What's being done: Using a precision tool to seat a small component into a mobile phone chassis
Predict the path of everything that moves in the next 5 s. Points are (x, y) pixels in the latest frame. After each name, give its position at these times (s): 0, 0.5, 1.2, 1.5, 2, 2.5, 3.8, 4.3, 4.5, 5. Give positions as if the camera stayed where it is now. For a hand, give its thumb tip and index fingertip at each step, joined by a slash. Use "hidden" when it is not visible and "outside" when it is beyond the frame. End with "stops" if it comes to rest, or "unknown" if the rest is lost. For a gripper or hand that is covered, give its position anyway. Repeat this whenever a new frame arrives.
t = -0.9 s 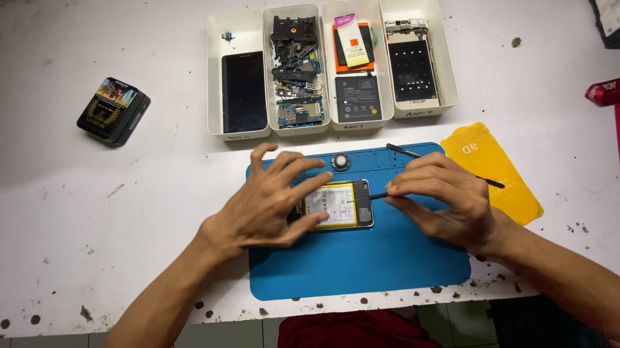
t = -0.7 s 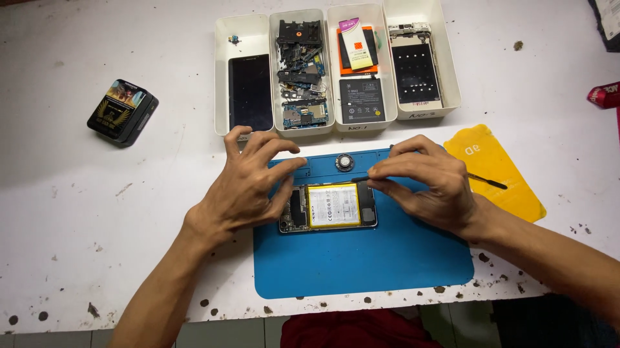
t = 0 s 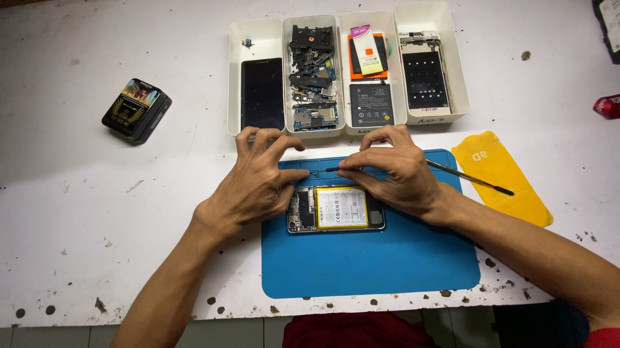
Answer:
small black precision screwdriver: (339, 168) (346, 162) (392, 152) (388, 160) (384, 170) stops
left hand: (281, 184)/(306, 178) (283, 184)/(308, 177) (348, 205)/(355, 176) (348, 207)/(351, 179) (353, 211)/(352, 177) stops
right hand: (344, 165)/(345, 167) (352, 159)/(353, 161) (396, 150)/(397, 139) (392, 163)/(392, 153) (388, 173)/(384, 170) (391, 170)/(387, 167) stops

